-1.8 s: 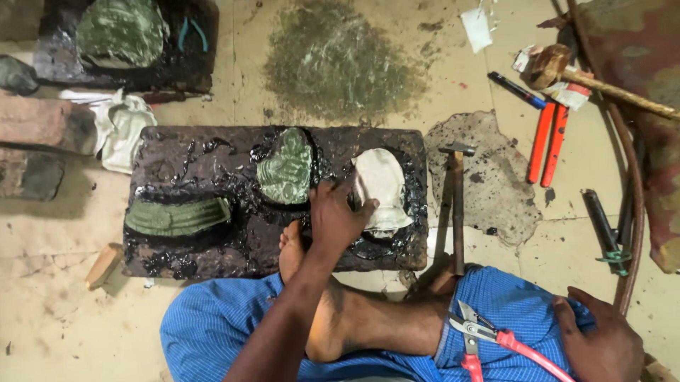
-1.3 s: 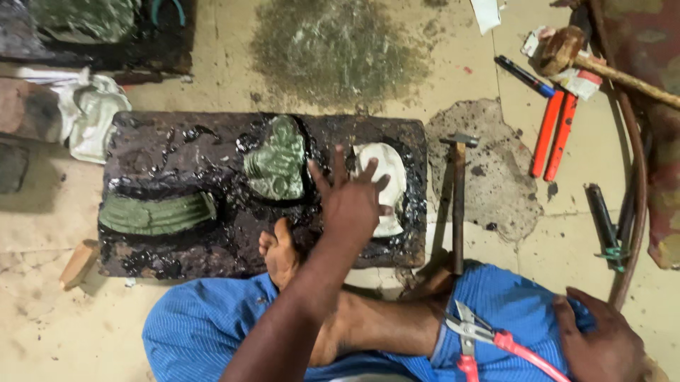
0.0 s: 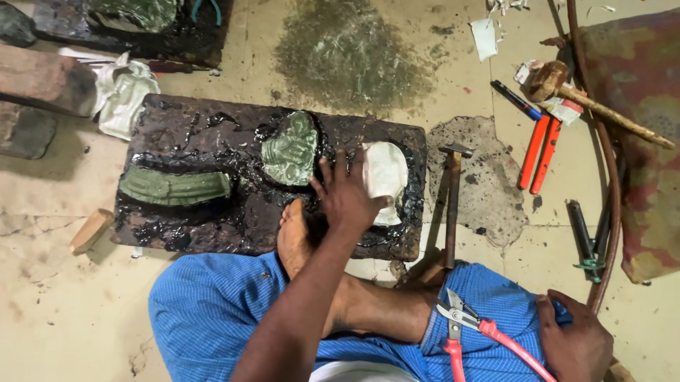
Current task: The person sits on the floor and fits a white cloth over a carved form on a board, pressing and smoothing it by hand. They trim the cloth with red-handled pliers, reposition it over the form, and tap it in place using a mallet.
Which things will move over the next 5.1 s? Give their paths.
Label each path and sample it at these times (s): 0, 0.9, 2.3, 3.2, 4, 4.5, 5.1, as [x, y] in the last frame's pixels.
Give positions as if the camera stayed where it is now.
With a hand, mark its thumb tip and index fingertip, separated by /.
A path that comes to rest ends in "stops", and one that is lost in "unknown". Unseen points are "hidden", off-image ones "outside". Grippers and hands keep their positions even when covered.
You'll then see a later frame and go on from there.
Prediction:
white molded cloth piece: [385, 180] [385, 186] [382, 180] [389, 152] stops
small metal-headed hammer: [453, 202] [453, 202] [481, 240] [428, 244] [422, 242] [418, 259] [418, 256]
left hand: [389, 203]/[358, 151] [359, 216]/[384, 207] [368, 231]/[390, 202] [382, 202]/[397, 174] stops
right hand: [543, 295]/[555, 295] [545, 300]/[556, 299] [463, 264]/[459, 255] [427, 259]/[439, 239] [422, 254]/[434, 232] [421, 266]/[425, 248] [406, 271]/[416, 250]

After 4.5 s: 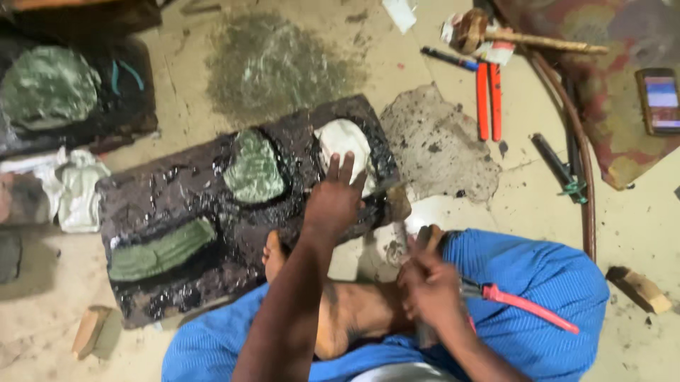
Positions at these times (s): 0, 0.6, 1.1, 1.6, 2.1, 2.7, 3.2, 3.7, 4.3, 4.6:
white molded cloth piece: [346, 152] [345, 154] [352, 157] [359, 159] [366, 161] [365, 161] [363, 138] [354, 159] stops
small metal-headed hammer: [410, 249] [408, 247] [423, 236] [436, 226] [475, 170] [462, 177] [461, 179] [461, 180] [469, 174] [468, 172]
left hand: [360, 203]/[364, 171] [360, 207]/[364, 174] [363, 207]/[369, 174] [368, 210]/[373, 174] [350, 215]/[342, 197] [351, 193]/[345, 187] [348, 155]/[325, 144] [354, 192]/[317, 175] [342, 225]/[327, 202] [378, 272]/[357, 276]
right hand: [416, 255]/[415, 235] [405, 264]/[408, 239] [413, 253]/[415, 230] [452, 245]/[447, 225] [483, 194]/[483, 167] [477, 212]/[463, 185] [478, 213]/[464, 185] [477, 213]/[463, 186] [474, 208]/[464, 184] [469, 200]/[462, 179]

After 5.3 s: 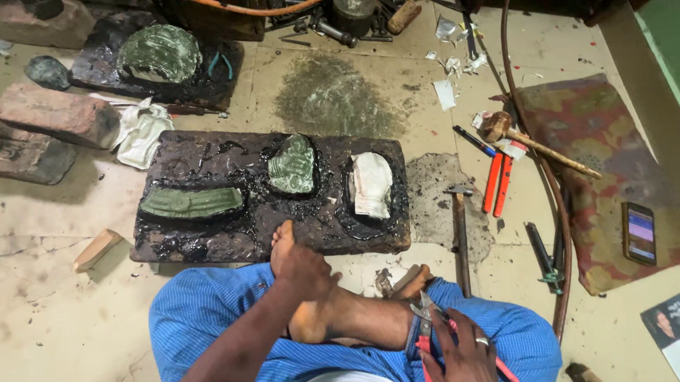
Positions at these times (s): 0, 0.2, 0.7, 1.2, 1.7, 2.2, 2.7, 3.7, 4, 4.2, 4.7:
red-handled cutting pliers: [433, 334] [436, 333] [616, 360] outside stops
left hand: [340, 276]/[318, 279] [330, 273]/[313, 276] [322, 286]/[311, 287] [291, 339]/[282, 340] [358, 341]/[353, 323] [435, 314]/[426, 300] [413, 300]/[409, 298] [418, 343]/[421, 296] [380, 334]/[394, 301] [349, 323]/[353, 310] [327, 317]/[323, 309]
right hand: [425, 355]/[433, 305] [420, 372]/[440, 310] [564, 349]/[634, 338] outside [541, 344]/[566, 335] [523, 325]/[541, 312] [522, 319]/[535, 308] [519, 311]/[526, 299] [522, 313]/[530, 303] [523, 314]/[534, 305] [375, 235]/[378, 212]

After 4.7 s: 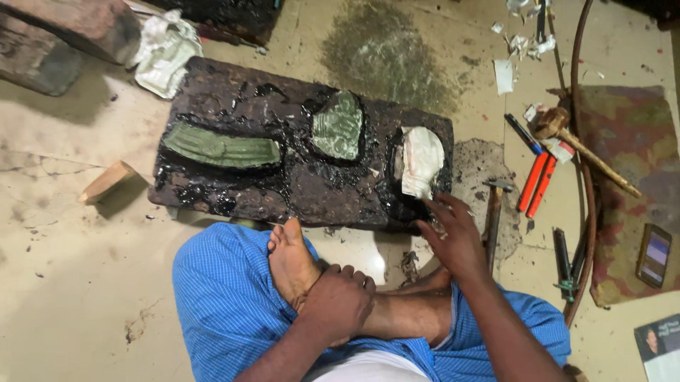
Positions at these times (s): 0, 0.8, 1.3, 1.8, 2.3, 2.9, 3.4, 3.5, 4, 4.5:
white molded cloth piece: [421, 162] [428, 150] [422, 161] [421, 153] [465, 170] [420, 324] [390, 281] [390, 279] [355, 273] [393, 265]
left hand: [366, 304]/[360, 295] [364, 299]/[361, 290] [364, 297]/[361, 289] [363, 295]/[360, 288] [373, 291]/[370, 276] [409, 347]/[423, 307] [392, 315]/[392, 286] [390, 315]/[388, 285] [377, 289]/[370, 261] [412, 298]/[405, 267]
right hand: [425, 227]/[434, 204] [428, 181]/[431, 179] [431, 182]/[444, 167] [397, 175]/[453, 143] [475, 180]/[475, 158] [492, 366]/[465, 297] [594, 323]/[637, 321] [568, 352]/[603, 353] outside outside

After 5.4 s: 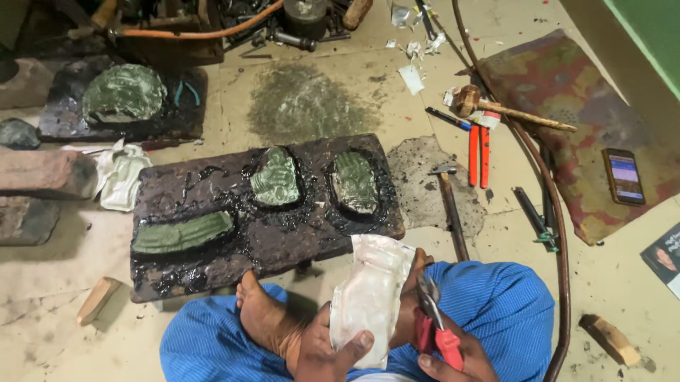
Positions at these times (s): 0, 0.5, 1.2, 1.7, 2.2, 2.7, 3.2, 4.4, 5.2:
white molded cloth piece: [371, 299] [366, 304] [370, 309] [362, 319] [353, 326] [357, 326] [357, 304] [353, 334] [345, 353]
red-handled cutting pliers: [436, 326] [424, 319] [425, 319] [430, 315] [428, 315] [441, 316] [452, 293] [453, 350] [449, 359]
left hand: [367, 335]/[365, 303] [363, 343]/[364, 307] [363, 350]/[378, 311] [353, 357]/[368, 326] [346, 363]/[356, 329] [344, 361]/[350, 318] [342, 344]/[350, 305] [332, 378]/[340, 328] [314, 375]/[328, 336]
right hand: [426, 357]/[423, 307] [416, 354]/[414, 301] [419, 353]/[414, 303] [417, 353]/[412, 302] [418, 354]/[403, 307] [417, 358]/[410, 305] [431, 341]/[411, 285] outside/[412, 327] outside/[412, 321]

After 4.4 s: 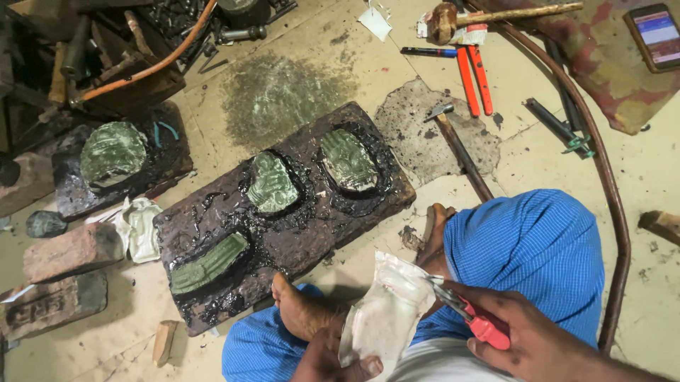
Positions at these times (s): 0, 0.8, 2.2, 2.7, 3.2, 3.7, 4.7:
white molded cloth piece: [387, 315] [386, 332] [384, 324] [382, 312] [359, 278] [381, 293] [359, 271]
red-handled cutting pliers: [476, 319] [471, 336] [472, 334] [461, 321] [488, 298] [477, 262] [470, 293]
left hand: [375, 365]/[374, 311] [360, 364]/[366, 320] [368, 373]/[368, 327] [357, 356]/[357, 321] [350, 312]/[344, 301] [370, 315]/[363, 316] [342, 291]/[347, 247]
right hand: [471, 347]/[446, 288] [463, 350]/[444, 284] [471, 361]/[448, 314] [458, 349]/[438, 291] [484, 333]/[464, 291] [469, 292]/[448, 254] [465, 324]/[450, 279]

